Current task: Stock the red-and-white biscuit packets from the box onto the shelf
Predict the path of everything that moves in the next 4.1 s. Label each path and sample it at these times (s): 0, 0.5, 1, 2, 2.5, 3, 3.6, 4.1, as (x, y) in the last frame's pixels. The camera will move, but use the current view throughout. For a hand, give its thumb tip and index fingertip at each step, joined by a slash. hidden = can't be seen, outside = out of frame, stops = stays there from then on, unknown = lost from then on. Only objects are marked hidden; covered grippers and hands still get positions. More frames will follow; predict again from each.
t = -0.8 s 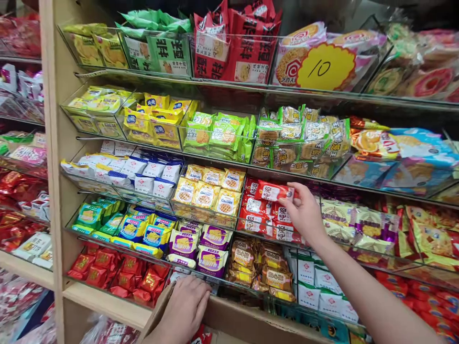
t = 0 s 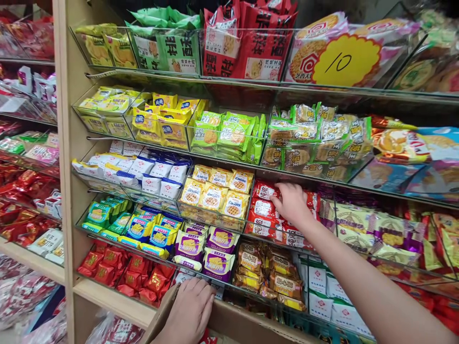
red-and-white biscuit packet: hidden hidden hidden hidden hidden outside (248, 342) outside
left hand: (213, 297)/(216, 301) (215, 299)/(217, 303) (227, 279)/(242, 271) (273, 210)/(264, 190) outside outside (233, 305)/(234, 316) (250, 320)/(238, 282)

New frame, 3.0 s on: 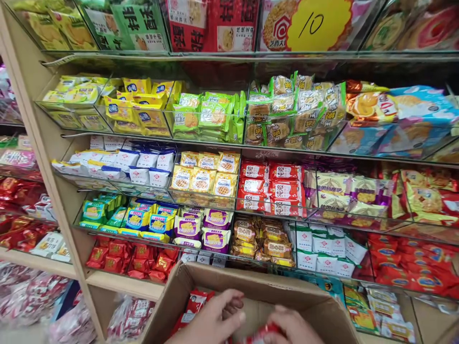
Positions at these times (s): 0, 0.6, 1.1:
red-and-white biscuit packet: (263, 334) (242, 294) (243, 309)
left hand: (244, 312)/(247, 296) (228, 268)/(230, 277) (240, 275)/(230, 250)
right hand: (261, 321)/(270, 330) (257, 287)/(251, 294) (268, 318)/(260, 298)

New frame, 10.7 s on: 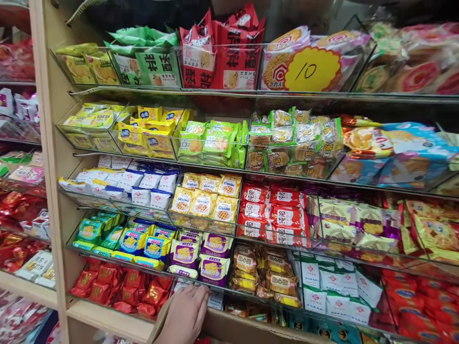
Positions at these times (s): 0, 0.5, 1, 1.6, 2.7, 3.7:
red-and-white biscuit packet: hidden hidden (253, 340) (256, 296) (255, 304) (267, 187)
left hand: (206, 296)/(208, 300) (208, 299)/(211, 302) (222, 289)/(230, 283) (251, 294)/(246, 275) (249, 308)/(243, 295) (247, 324)/(250, 312)

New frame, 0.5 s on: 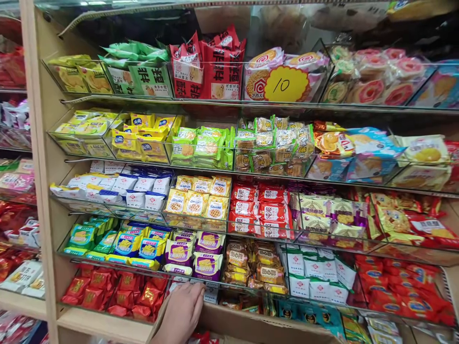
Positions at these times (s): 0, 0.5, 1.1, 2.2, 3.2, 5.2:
red-and-white biscuit packet: hidden (242, 322) (245, 287) (246, 296) (258, 186) hidden
left hand: (202, 293)/(206, 296) (215, 280)/(222, 276) (242, 283)/(238, 268) (239, 296)/(235, 286) (238, 311)/(241, 300) (242, 323)/(246, 307)

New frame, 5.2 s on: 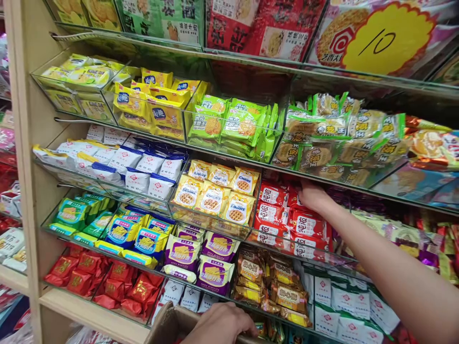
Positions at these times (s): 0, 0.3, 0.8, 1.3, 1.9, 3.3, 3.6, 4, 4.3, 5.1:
red-and-white biscuit packet: hidden (296, 199) (293, 197) (298, 197) (293, 201) (302, 203) (306, 201) (306, 201) (306, 201) (304, 195)
red-and-white biscuit packet: hidden hidden hidden hidden hidden (243, 292) (237, 289) stops
left hand: outside/(260, 337) outside/(260, 337) outside/(262, 335) outside/(262, 336) outside/(258, 335) (242, 290)/(244, 267) (236, 288)/(239, 268) (237, 288)/(239, 267) stops

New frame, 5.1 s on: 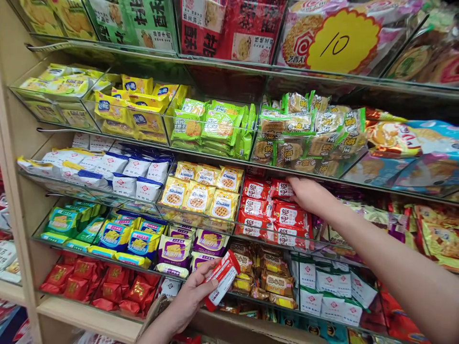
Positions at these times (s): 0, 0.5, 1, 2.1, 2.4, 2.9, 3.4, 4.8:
red-and-white biscuit packet: (285, 189) (283, 194) (293, 196) (293, 196) hidden hidden hidden hidden
red-and-white biscuit packet: (222, 279) (221, 281) (244, 303) (279, 254) (283, 188) (283, 193) hidden (291, 192)
left hand: (220, 281)/(223, 262) (221, 279)/(223, 261) (246, 320)/(248, 289) (223, 305)/(222, 270) (202, 294)/(207, 291) (200, 296)/(205, 296) (200, 295)/(205, 297) (203, 303)/(206, 305)
right hand: (294, 193)/(288, 183) (292, 198)/(293, 198) (259, 313)/(258, 283) (299, 270)/(286, 252) (295, 187)/(289, 181) (287, 185)/(285, 185) unknown

